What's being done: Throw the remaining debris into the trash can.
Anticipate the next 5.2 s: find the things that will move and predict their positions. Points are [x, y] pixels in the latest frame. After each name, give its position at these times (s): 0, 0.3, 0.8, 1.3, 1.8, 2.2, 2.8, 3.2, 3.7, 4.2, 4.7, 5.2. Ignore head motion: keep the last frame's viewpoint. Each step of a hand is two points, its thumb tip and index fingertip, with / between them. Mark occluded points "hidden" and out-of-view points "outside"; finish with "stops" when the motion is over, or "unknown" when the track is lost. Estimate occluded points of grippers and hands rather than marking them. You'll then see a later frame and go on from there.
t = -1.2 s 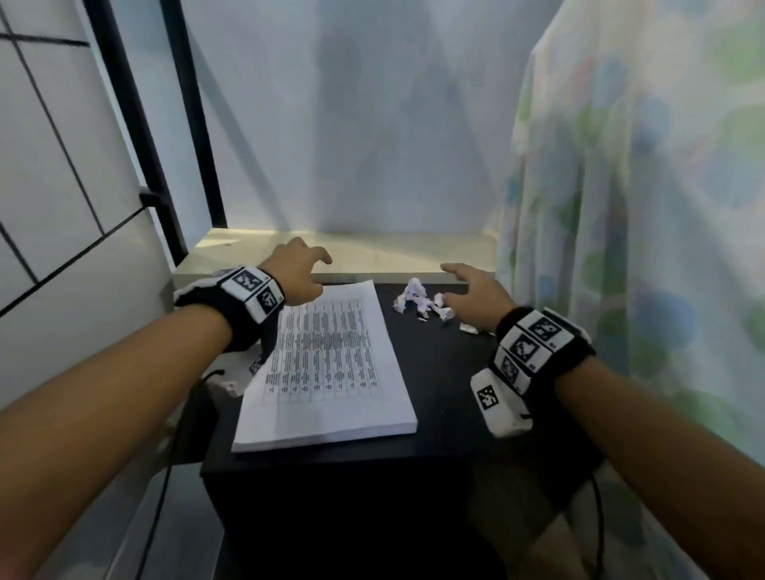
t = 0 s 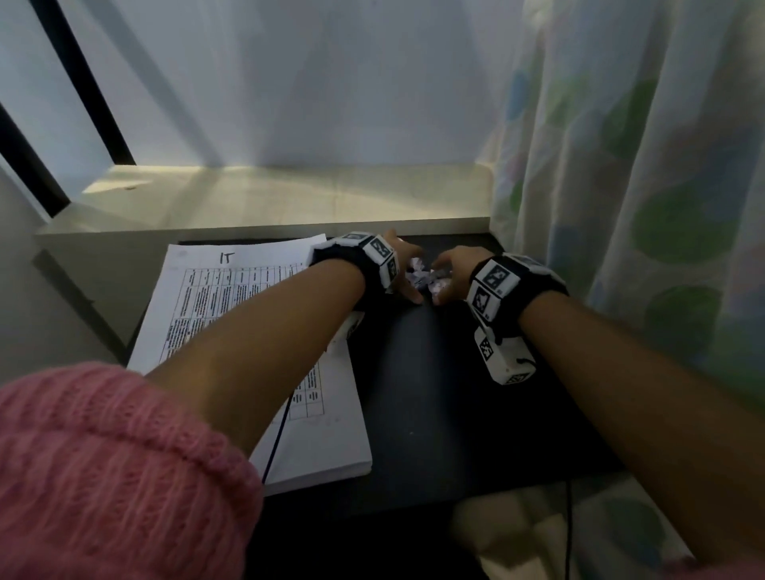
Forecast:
crumpled white paper scraps: [418, 276] [416, 287] [381, 304] [354, 301] [370, 327] [363, 310] [323, 299] [324, 296] [274, 292] outside outside [38, 555]
crumpled white paper scraps: [439, 285] [434, 284] [447, 274] [400, 268] [412, 291] [389, 294] [440, 263] [453, 278] [407, 280] [81, 402] outside hidden
left hand: [423, 307]/[420, 258] [410, 296]/[412, 277] [385, 316]/[378, 292] [364, 288]/[361, 270] [383, 346]/[380, 302] [361, 327]/[359, 306] [335, 309]/[334, 302] [335, 305]/[330, 298] [295, 309]/[287, 302] outside outside/[8, 579] outside/[49, 546]
right hand: [433, 298]/[437, 272] [425, 297]/[428, 286] [442, 276]/[442, 277] [399, 277]/[393, 270] [406, 292]/[405, 286] [385, 309]/[379, 297] [432, 275]/[435, 274] [447, 285]/[459, 283] [401, 293]/[412, 293] [75, 427]/[63, 426] outside [68, 575]/[90, 559]

